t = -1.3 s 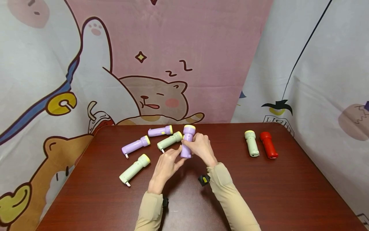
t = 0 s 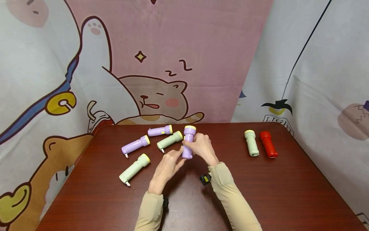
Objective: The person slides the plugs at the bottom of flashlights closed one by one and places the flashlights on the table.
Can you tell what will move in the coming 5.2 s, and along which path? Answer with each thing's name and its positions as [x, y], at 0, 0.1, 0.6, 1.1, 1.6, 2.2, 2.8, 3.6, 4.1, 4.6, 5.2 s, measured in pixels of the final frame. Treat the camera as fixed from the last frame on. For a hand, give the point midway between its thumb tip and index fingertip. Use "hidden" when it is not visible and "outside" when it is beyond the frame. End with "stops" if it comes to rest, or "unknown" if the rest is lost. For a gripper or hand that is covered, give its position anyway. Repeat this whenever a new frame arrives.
purple flashlight: [189, 142] [188, 142] [188, 142] [189, 143] [189, 143] [212, 138] [235, 140] [237, 142] stops
left hand: [187, 154] [187, 154] [187, 155] [187, 155] [189, 156] [184, 155] [177, 154] [176, 154] [175, 154] [173, 153] [171, 153]
right hand: [189, 144] [189, 144] [190, 144] [189, 145] [190, 145] [214, 139] [239, 141] [242, 140] [210, 135] [178, 142] [171, 140]

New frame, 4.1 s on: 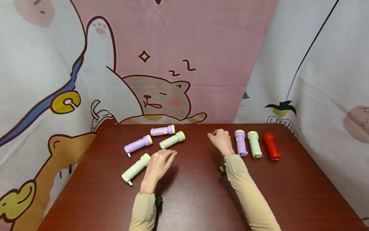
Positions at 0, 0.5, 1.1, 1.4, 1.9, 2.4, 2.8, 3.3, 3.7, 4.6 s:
pale green flashlight: [172, 140] [172, 140] [171, 140] [172, 139] [175, 138] [179, 137] [180, 135] [182, 135] [183, 135] [184, 137]
left hand: [178, 154] [176, 153] [174, 153] [173, 152] [174, 152] [175, 150] [175, 147] [177, 145] [181, 147] [182, 148]
right hand: [213, 136] [180, 142] [174, 140] [175, 139] [177, 138] [180, 136] [181, 134] [183, 133] [184, 134] [185, 136]

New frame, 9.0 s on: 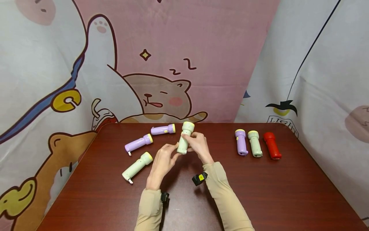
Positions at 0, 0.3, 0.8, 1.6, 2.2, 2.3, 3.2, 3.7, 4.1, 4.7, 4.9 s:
pale green flashlight: [186, 138] [186, 137] [187, 138] [217, 134] [224, 137] stops
left hand: [181, 149] [181, 149] [184, 150] [180, 150] [178, 151] [178, 151] [179, 151] [177, 151] [172, 151] [156, 148] [149, 146]
right hand: [185, 137] [185, 137] [188, 137] [218, 134] [227, 136] [227, 136] [230, 137] [226, 133] [195, 138] [159, 155] [153, 159]

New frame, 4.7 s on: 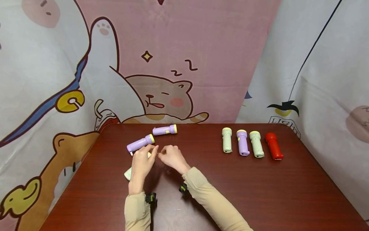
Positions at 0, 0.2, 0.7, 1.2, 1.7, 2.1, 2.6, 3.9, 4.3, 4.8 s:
pale green flashlight: [137, 167] [137, 167] [137, 167] [140, 165] [141, 164] [143, 163] [153, 153] [177, 141] stops
left hand: [158, 148] [151, 147] [144, 147] [140, 147] [141, 147] [141, 148] [148, 147] [176, 151] stops
right hand: [161, 155] [155, 159] [144, 167] [142, 167] [145, 162] [145, 159] [153, 152] [178, 140] stops

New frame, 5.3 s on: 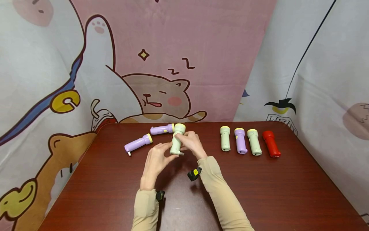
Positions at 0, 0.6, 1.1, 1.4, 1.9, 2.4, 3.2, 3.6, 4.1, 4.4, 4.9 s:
pale green flashlight: [178, 139] [177, 139] [177, 139] [178, 139] [178, 139] [179, 139] [179, 140] [179, 140] [180, 140] [181, 140] [199, 136]
right hand: [179, 139] [178, 140] [178, 139] [179, 139] [179, 139] [179, 139] [179, 140] [180, 140] [180, 140] [182, 140] [201, 136]

